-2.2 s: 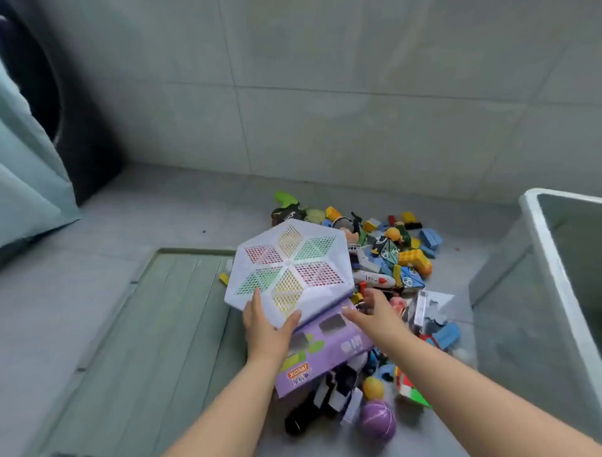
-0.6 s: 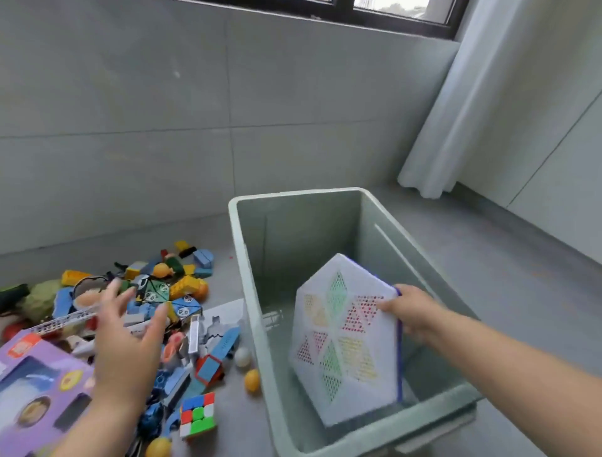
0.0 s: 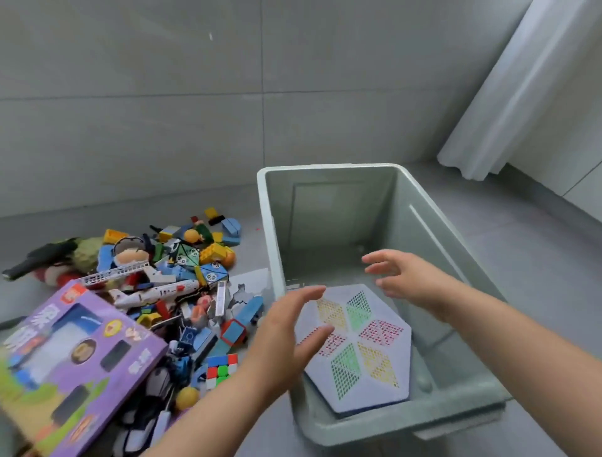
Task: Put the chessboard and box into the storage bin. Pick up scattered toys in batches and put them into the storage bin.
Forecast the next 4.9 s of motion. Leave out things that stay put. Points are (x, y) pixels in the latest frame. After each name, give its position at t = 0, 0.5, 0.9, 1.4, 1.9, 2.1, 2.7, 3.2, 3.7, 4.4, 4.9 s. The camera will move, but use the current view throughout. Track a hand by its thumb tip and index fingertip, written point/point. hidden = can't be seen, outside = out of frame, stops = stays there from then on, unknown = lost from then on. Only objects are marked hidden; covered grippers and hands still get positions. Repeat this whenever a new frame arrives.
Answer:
purple toy box: (75, 363) outside (9, 395) (237, 201) (382, 329) (356, 335) (338, 357) stops
bright stickerless puzzle cube: (221, 370) (221, 370) (221, 370) (221, 370) (221, 370) (221, 370) (221, 370) (223, 363) (157, 401) (176, 381) (356, 324)
purple ball: (188, 428) (188, 428) (188, 428) (188, 428) (188, 428) (188, 428) (188, 428) (188, 428) (188, 428) (132, 382) (388, 293)
left hand: (334, 324)/(330, 284) (44, 427)/outside outside/(22, 444) (195, 308)/(182, 260) (391, 357)/(357, 327) (400, 353)/(373, 309) (210, 354)/(207, 327) (139, 412)/(112, 361) (143, 391)/(149, 379) (60, 379)/(133, 357) (381, 278)/(360, 267)
right hand: (377, 283)/(358, 261) (101, 369)/(132, 341) (91, 378)/(116, 360) (301, 246)/(340, 234) (416, 331)/(416, 333) (388, 339)/(394, 335) (262, 296)/(246, 263) (206, 380)/(212, 352) (121, 450)/(164, 378) (40, 442)/(83, 379) (367, 347)/(351, 266)

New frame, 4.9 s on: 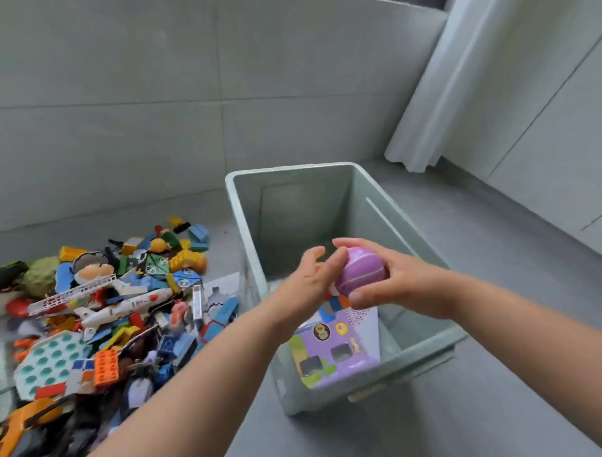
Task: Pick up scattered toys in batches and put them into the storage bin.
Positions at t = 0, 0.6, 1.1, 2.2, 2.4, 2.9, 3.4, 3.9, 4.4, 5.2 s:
bright stickerless puzzle cube: (334, 303) (312, 265) stops
purple ball: (359, 270) (323, 262) stops
yellow toy forklift: (33, 426) (33, 426) (33, 426) outside (11, 330) (346, 304) (342, 322) hidden hidden hidden
white toy motorcycle: (138, 396) (138, 396) (144, 410) (132, 374) (137, 281) (383, 305) (365, 333) stops
yellow ball: hidden hidden hidden (178, 360) (204, 289) (324, 320) (402, 341) stops
small blue toy vehicle: hidden hidden hidden hidden (171, 376) (171, 376) (171, 376) (171, 376) (169, 377) outside
left hand: (355, 250)/(334, 250) (277, 304)/(274, 272) outside/(60, 426) (15, 446)/outside (30, 350)/outside (344, 288)/(309, 251) (340, 294)/(311, 270) (104, 380)/(84, 358) outside/(79, 437) outside
right hand: (349, 307)/(329, 246) (355, 315)/(330, 272) outside/(151, 393) (79, 447)/(107, 400) (88, 350)/(125, 305) (378, 310)/(396, 319) (425, 293)/(395, 276) (171, 339)/(150, 323) (156, 393)/(164, 366) outside

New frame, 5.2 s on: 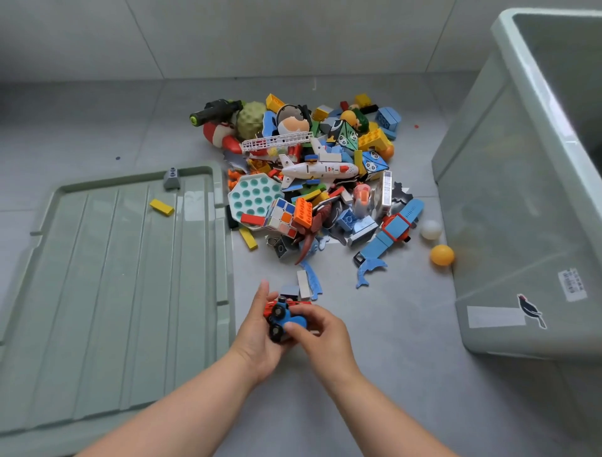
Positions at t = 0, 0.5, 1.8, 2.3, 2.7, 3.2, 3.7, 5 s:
red toy car with black underside: (287, 304) (276, 322) (280, 295) (301, 293) (308, 290) (443, 189) hidden hidden
small blue toy vehicle: (285, 322) (267, 338) (288, 325) (300, 327) (305, 328) hidden hidden hidden
gray building block: (281, 291) (290, 301) (269, 327) (285, 329) (289, 329) (410, 250) outside hidden
flat light blue cutout: (311, 278) (311, 278) (326, 287) (283, 312) (285, 312) (428, 221) outside hidden
white ball: (431, 229) (431, 229) (431, 229) (431, 229) (449, 218) (501, 186) outside hidden
orange ball: (442, 255) (442, 255) (442, 255) (442, 255) (449, 248) (468, 227) outside hidden
left hand: (273, 284)/(287, 294) (265, 310)/(259, 313) (251, 282)/(277, 291) (295, 293)/(294, 286) (299, 285)/(299, 279) (439, 174)/(433, 175) outside (280, 229)/(264, 195)
right hand: (283, 326)/(285, 310) (278, 302)/(290, 277) (329, 296)/(336, 281) (384, 254)/(405, 230) (429, 246)/(428, 230) (488, 167)/(493, 156) outside (278, 237)/(294, 195)

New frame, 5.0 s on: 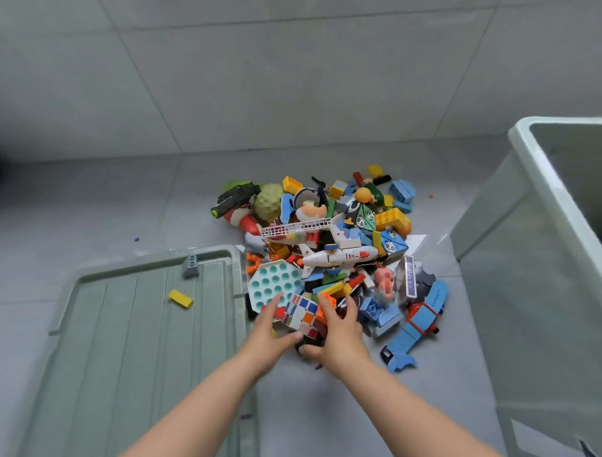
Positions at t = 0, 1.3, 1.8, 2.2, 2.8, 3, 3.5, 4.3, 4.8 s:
white-edged puzzle cube: (303, 315) outside outside outside stops
orange studded brick: (325, 306) outside hidden hidden hidden hidden hidden hidden outside
blue and red toy watch: (423, 318) (423, 318) (423, 318) (423, 318) (423, 318) (423, 318) (423, 318) (434, 328) (558, 299)
blue square brick: hidden hidden hidden (481, 420) (353, 371) (353, 354) (333, 349) (343, 357) (439, 365)
light blue flat building piece: (388, 319) (388, 319) (388, 319) (388, 319) (388, 319) (388, 319) (380, 331) (347, 364) (462, 297)
left hand: (305, 333)/(286, 291) outside outside (482, 219)/(488, 207) (352, 378)/(354, 333) (357, 354)/(350, 338) (314, 322)/(340, 330) (334, 329)/(357, 332) (501, 236)/(568, 270)
right hand: (304, 342)/(317, 291) outside outside outside (348, 396)/(356, 353) (346, 368)/(350, 344) (374, 337)/(384, 300) (413, 328)/(431, 319) (490, 305)/(552, 244)

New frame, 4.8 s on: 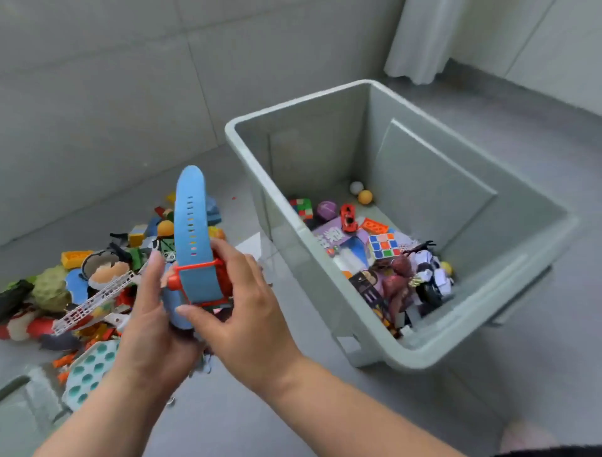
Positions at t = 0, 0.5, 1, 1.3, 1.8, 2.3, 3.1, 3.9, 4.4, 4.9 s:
blue and red toy watch: (199, 281) (387, 206) (389, 234) (376, 228) (355, 220) stops
blue square brick: (246, 347) (315, 293) (397, 230) hidden hidden hidden hidden hidden hidden hidden
light blue flat building piece: (175, 306) (376, 230) (377, 247) (375, 252) hidden hidden hidden hidden hidden hidden
blue square brick: (217, 327) (217, 327) (217, 327) (217, 327) (217, 327) (217, 327) (193, 371) hidden hidden hidden
orange and gray toy: (219, 306) (219, 306) (219, 306) (219, 306) (219, 306) (220, 308) (192, 355) hidden hidden (231, 183)
small card box: (231, 278) (231, 278) (231, 278) (231, 278) (231, 278) (231, 278) (237, 278) (185, 387) (192, 390) (223, 243)
dark animal cutout: (253, 275) (253, 275) (253, 275) (253, 275) (253, 275) (253, 275) hidden (248, 274) (255, 313) (242, 245)
left hand: (166, 249)/(211, 253) (380, 191)/(417, 196) (371, 213)/(393, 228) (367, 210)/(395, 231) (135, 294)/(173, 284) (130, 356)/(156, 353) (151, 345)/(186, 338) (173, 357)/(193, 357) (181, 358)/(200, 363) (184, 202)/(264, 199)
right hand: (180, 305)/(203, 236) (400, 197)/(408, 181) (415, 243)/(406, 237) (404, 248)/(398, 220) (212, 299)/(200, 265) (214, 347)/(208, 306) (239, 284)/(246, 267) (242, 291)/(244, 255) (246, 321)/(246, 304) (218, 268)/(227, 209)

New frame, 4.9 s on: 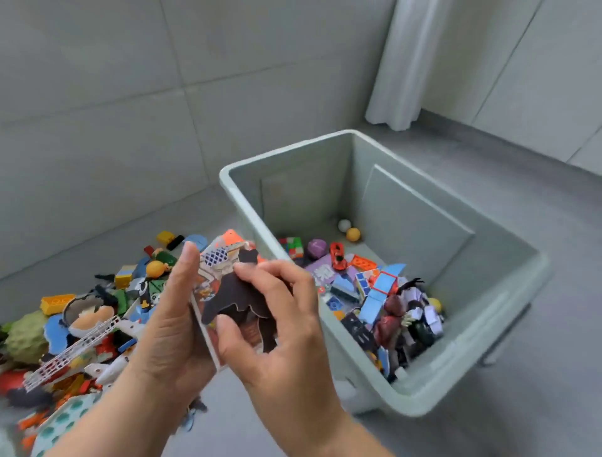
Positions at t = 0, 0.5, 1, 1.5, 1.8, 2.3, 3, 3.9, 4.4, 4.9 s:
orange and gray toy: (231, 237) (377, 289) hidden hidden hidden hidden hidden hidden hidden hidden
small card box: (224, 297) (408, 304) hidden hidden hidden hidden hidden hidden hidden hidden
mint pop-it toy: (66, 424) (66, 424) (66, 424) (66, 424) (92, 425) (97, 436) (46, 412) (360, 289) hidden hidden
red rectangular block: outside outside outside outside (115, 449) (130, 455) (97, 423) (375, 299) hidden hidden
bunch of blocks and dark cutouts: (164, 390) (164, 390) (164, 390) (164, 390) (159, 389) (169, 383) (159, 328) (370, 277) (370, 277) hidden
white toy airplane: (147, 345) (147, 345) (147, 345) (147, 345) (147, 345) (147, 345) (147, 345) (147, 345) (147, 345) (158, 348)
toy fire truck with white ladder: (72, 353) (72, 353) (72, 353) (72, 353) (72, 353) (72, 353) (72, 353) (72, 353) (72, 353) (80, 378)
left hand: (193, 264)/(262, 251) (366, 224)/(388, 254) (65, 311)/(97, 299) (109, 450)/(30, 427) (118, 422)/(36, 411) (118, 427)/(59, 414) (63, 403)/(7, 388) (336, 228)/(340, 240) (126, 390)/(69, 363) (154, 376)/(97, 336)
right hand: (217, 319)/(227, 262) (430, 254)/(404, 248) (255, 295)/(243, 286) (148, 427)/(191, 369) (129, 422)/(180, 354) (137, 405)/(171, 353) (106, 364)/(154, 288) (385, 219)/(377, 225) (159, 333)/(154, 304) (160, 387)/(166, 346)

